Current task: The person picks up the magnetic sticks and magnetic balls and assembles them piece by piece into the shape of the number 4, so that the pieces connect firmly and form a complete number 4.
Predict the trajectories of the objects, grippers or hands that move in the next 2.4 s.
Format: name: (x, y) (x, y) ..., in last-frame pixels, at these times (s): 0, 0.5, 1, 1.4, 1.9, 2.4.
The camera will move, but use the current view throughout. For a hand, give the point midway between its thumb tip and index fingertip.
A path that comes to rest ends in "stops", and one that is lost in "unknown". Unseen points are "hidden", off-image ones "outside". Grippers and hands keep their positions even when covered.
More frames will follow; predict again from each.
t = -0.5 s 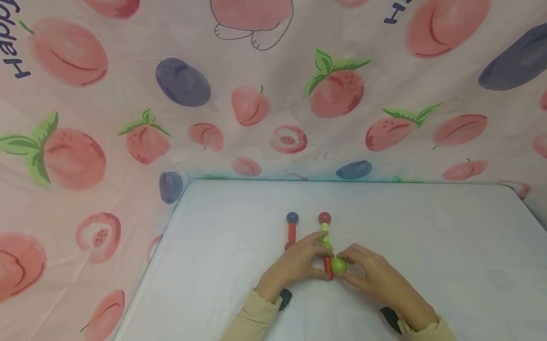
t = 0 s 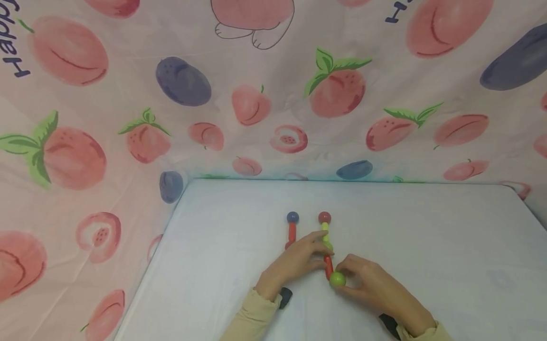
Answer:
right hand: (337, 282) (334, 288) (334, 287) (330, 285) stops

